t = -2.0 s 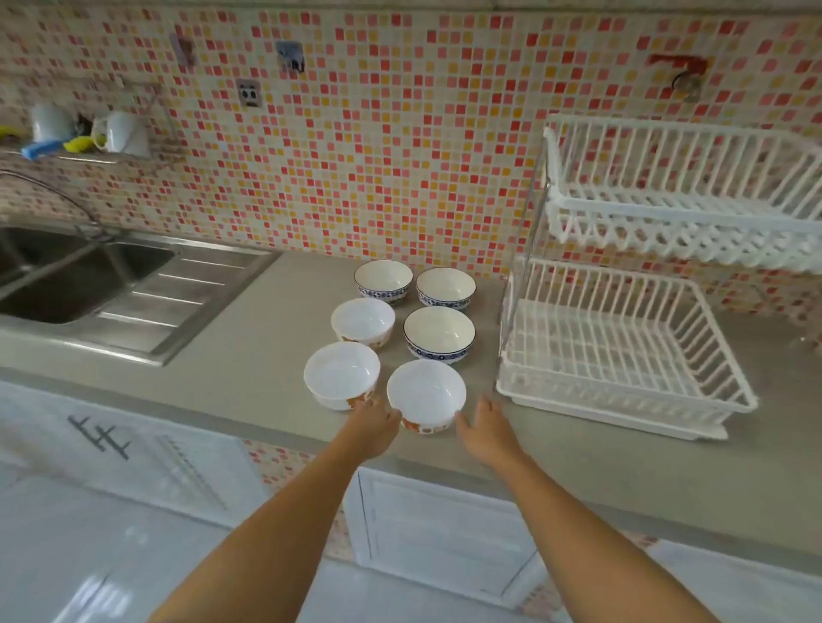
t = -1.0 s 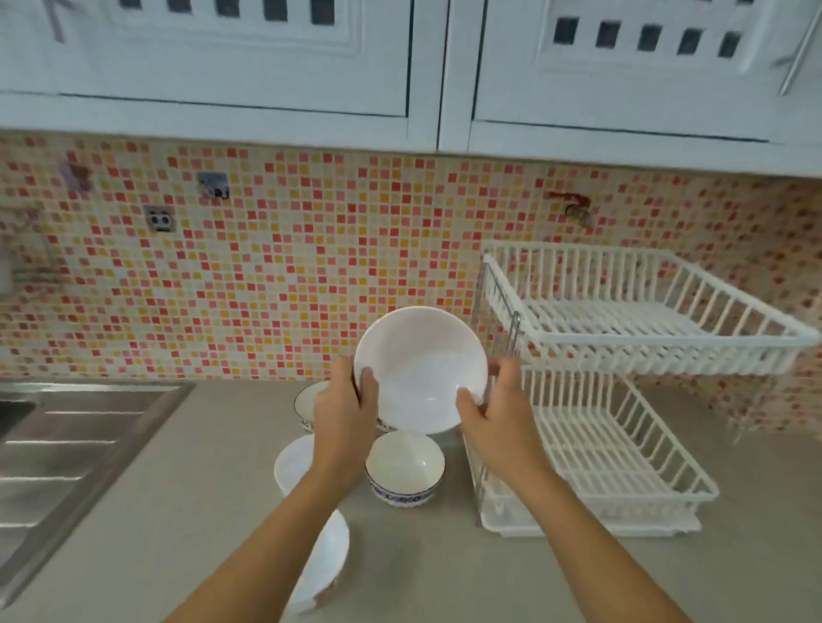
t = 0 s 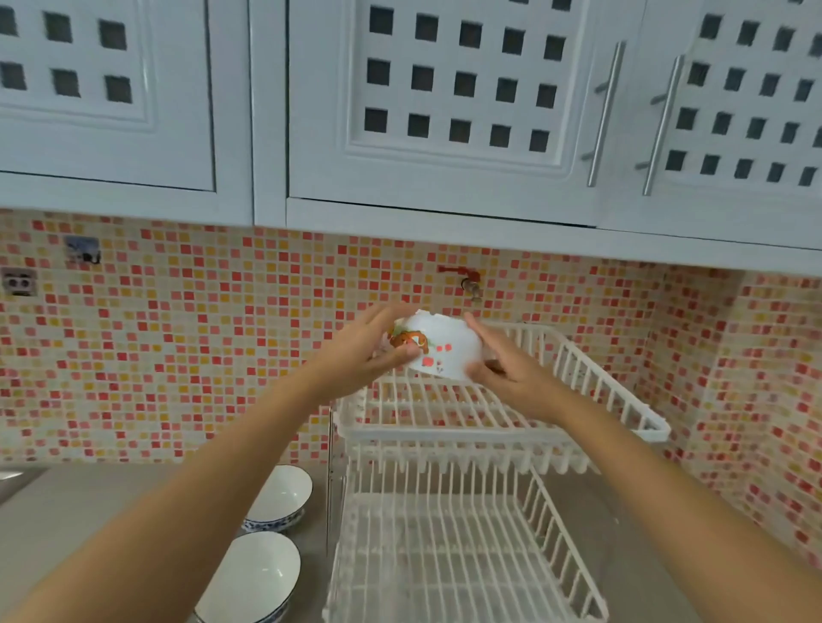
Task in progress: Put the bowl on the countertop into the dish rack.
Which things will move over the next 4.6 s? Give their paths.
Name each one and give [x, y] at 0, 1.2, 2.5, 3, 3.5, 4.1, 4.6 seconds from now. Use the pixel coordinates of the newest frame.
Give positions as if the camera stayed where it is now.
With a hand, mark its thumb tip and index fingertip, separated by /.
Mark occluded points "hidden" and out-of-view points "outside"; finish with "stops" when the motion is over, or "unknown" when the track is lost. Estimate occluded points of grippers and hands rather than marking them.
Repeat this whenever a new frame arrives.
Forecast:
white bowl with orange cartoon print: [435, 346] [429, 382] hidden [426, 388] stops
white bowl with orange cartoon print: hidden hidden outside [46, 497] [262, 280] [429, 327] [435, 360]
left hand: [421, 348]/[419, 306] [404, 372]/[407, 344] outside outside/[1, 475] [220, 262]/[246, 262] [421, 340]/[413, 309] [423, 379]/[420, 333]
right hand: [460, 362]/[460, 310] [439, 378]/[444, 344] outside [137, 478]/[170, 466] [345, 286]/[351, 239] [435, 356]/[450, 299] [444, 396]/[440, 335]

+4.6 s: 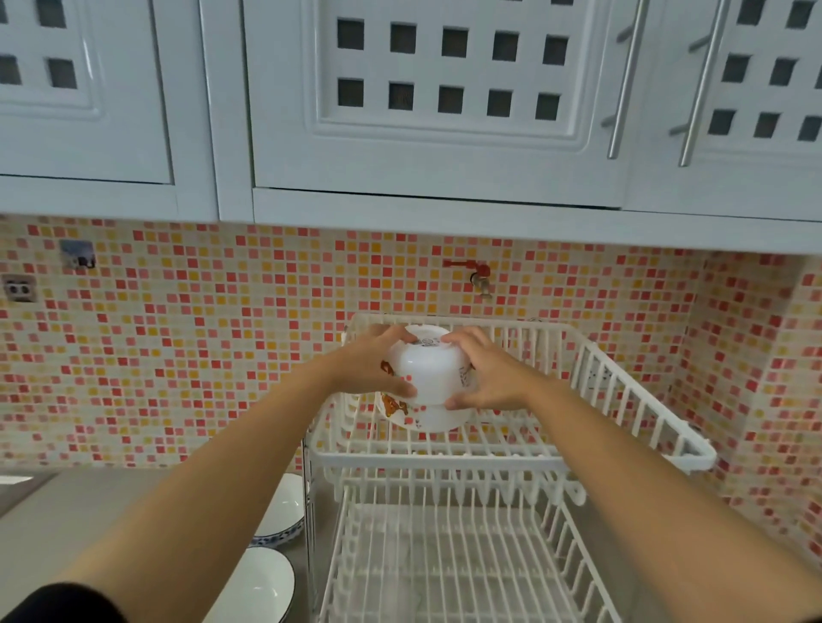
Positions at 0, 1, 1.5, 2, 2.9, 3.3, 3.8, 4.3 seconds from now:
white bowl with orange cartoon print: [429, 369] [411, 376] stops
white bowl with orange cartoon print: [131, 604] [131, 604] [131, 604] [127, 609] [125, 390] [284, 294] [419, 356] [429, 390]
left hand: [416, 390]/[416, 336] [291, 320]/[287, 299] [48, 497]/[44, 490] [66, 596]/[48, 610] [55, 381]/[67, 361] [201, 270]/[238, 267] [395, 387]/[392, 311] [407, 440]/[411, 333]
right hand: [441, 409]/[439, 338] [316, 326]/[333, 290] [114, 512]/[157, 480] [154, 590]/[184, 563] [177, 353]/[195, 342] [349, 297]/[357, 240] [439, 401]/[446, 305] [449, 445]/[451, 333]

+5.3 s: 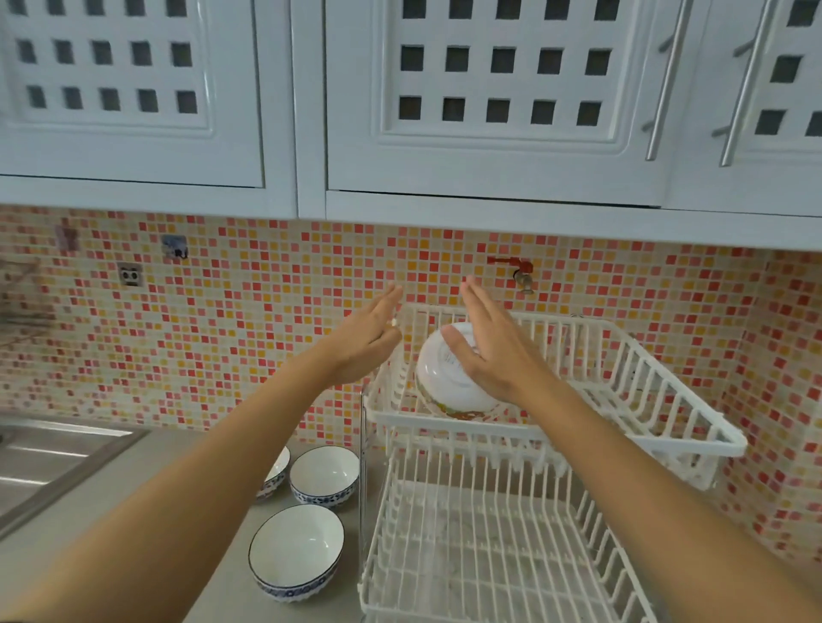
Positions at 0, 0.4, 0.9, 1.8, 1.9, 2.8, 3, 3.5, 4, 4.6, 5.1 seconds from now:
bowl with dark blue geometric band: [295, 551] [295, 551] [295, 551] [285, 509] [278, 470] [364, 265] [492, 261] [619, 293] [597, 345] [578, 376] [574, 384]
left hand: [395, 325]/[398, 281] [276, 359]/[285, 321] [243, 468]/[257, 446] [239, 511]/[254, 481] [233, 470]/[248, 448] [278, 243]/[335, 220] [447, 246]/[464, 206] [597, 296]/[578, 254] [589, 367]/[583, 305] [575, 397]/[557, 344] [572, 401]/[553, 353]
right hand: [436, 326]/[456, 280] [301, 363]/[337, 315] [280, 469]/[315, 434] [313, 527]/[338, 490] [309, 493]/[334, 454] [448, 275]/[462, 222] [574, 281]/[582, 219] [670, 323]/[658, 250] [622, 390]/[613, 321] [612, 410]/[589, 333] [611, 420]/[583, 344]

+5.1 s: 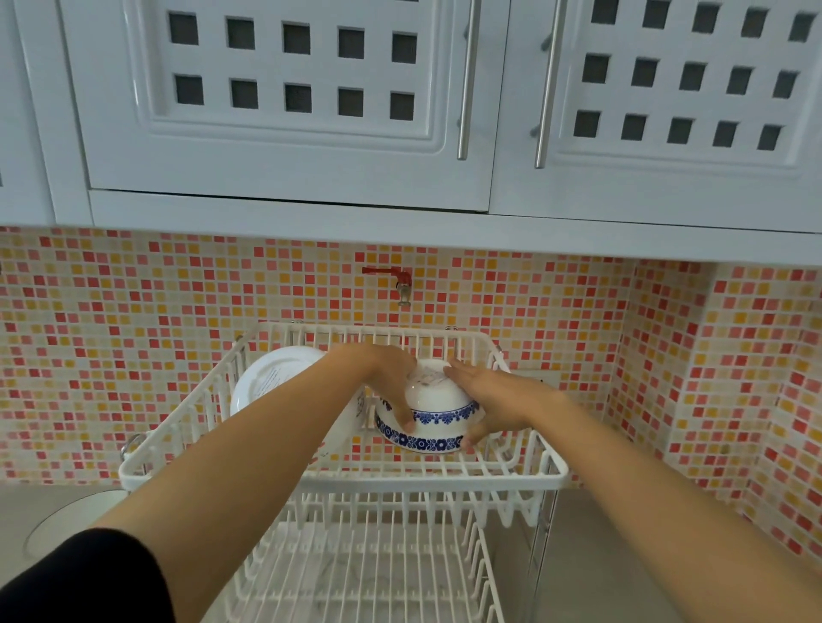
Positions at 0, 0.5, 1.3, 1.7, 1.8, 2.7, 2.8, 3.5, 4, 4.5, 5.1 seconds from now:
bowl with blue floral pattern: [209, 525] [209, 525] [209, 525] [209, 525] [209, 525] [205, 533] [205, 527] [77, 428] [117, 307] [355, 316] [436, 351]
left hand: [417, 429]/[414, 372] [414, 419]/[423, 357] [96, 329]/[104, 301] outside outside/[8, 412] [136, 534]/[136, 548] [134, 528]/[133, 544] outside outside/[20, 250] [255, 339]/[317, 285] [422, 383]/[420, 317]
right hand: [461, 446]/[440, 361] [458, 451]/[446, 357] [111, 339]/[160, 295] [33, 400]/[90, 369] [69, 425]/[122, 399] [195, 550]/[197, 563] [193, 548]/[196, 560] [65, 435]/[91, 402] [125, 323]/[83, 277] [412, 345]/[393, 269] [443, 394]/[454, 307]

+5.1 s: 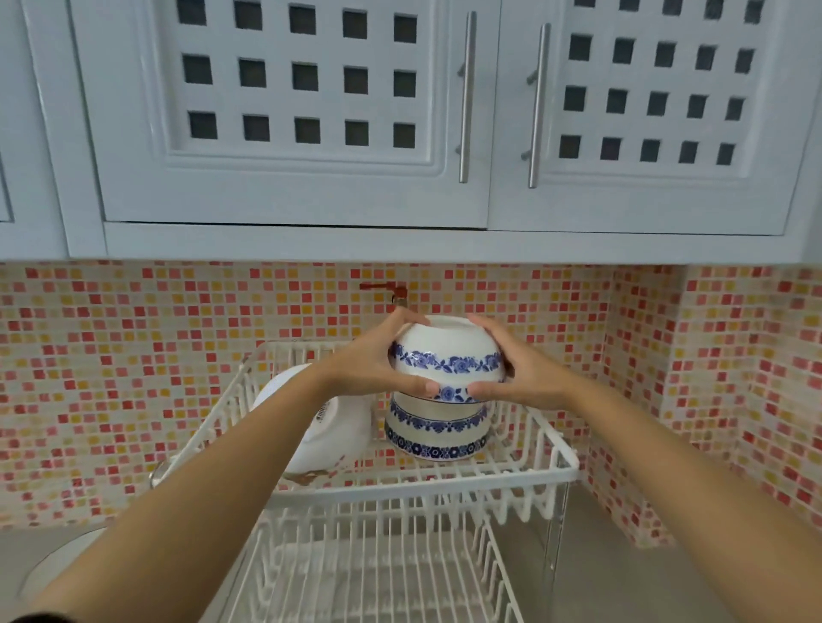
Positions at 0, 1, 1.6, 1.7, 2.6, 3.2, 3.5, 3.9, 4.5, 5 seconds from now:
bowl with blue floral pattern: [446, 360] [444, 398] [443, 400] [436, 406] stops
bowl with blue floral pattern: [84, 570] [84, 570] [84, 570] [84, 570] [84, 570] [80, 570] [82, 571] [46, 514] [100, 398] [321, 337]
left hand: [438, 391]/[430, 329] [430, 439]/[426, 374] [427, 406]/[427, 343] [416, 368]/[412, 318] outside [28, 581]/[13, 604] [36, 573]/[26, 600] outside/[8, 511] [17, 399]/[38, 399] [251, 329]/[271, 351]
right hand: [460, 399]/[460, 317] [457, 433]/[455, 368] [456, 426]/[454, 349] [440, 393]/[446, 329] [21, 455]/[69, 413] [97, 561]/[136, 559] [109, 588]/[135, 569] [87, 520]/[107, 478] [161, 395]/[181, 360] [387, 352]/[387, 320]

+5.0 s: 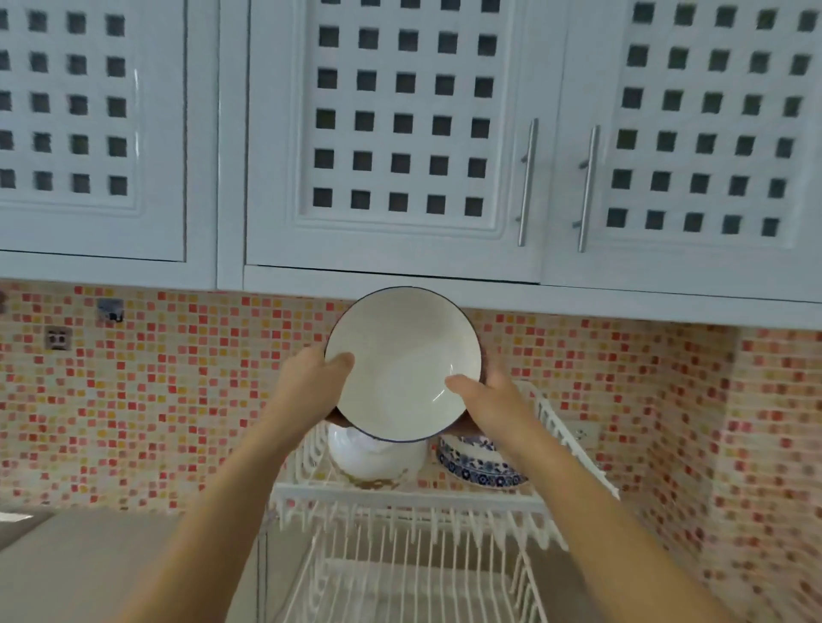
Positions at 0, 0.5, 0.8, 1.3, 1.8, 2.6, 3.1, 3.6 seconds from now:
bowl with blue floral pattern: [402, 364] [494, 357] [507, 362] [501, 387] [513, 431] [511, 441] [493, 440] [491, 439]
left hand: [352, 353]/[365, 371] [432, 300]/[465, 342] [492, 373]/[473, 341] [492, 438]/[476, 357] [504, 487]/[482, 372] [504, 488]/[475, 386] [390, 471]/[384, 377] [402, 473]/[388, 382]
right hand: [454, 380]/[455, 355] [538, 367]/[531, 313] [539, 384]/[532, 324] [530, 450]/[521, 345] [516, 486]/[513, 382] [518, 495]/[518, 391] [490, 489]/[506, 383] [487, 485]/[510, 385]

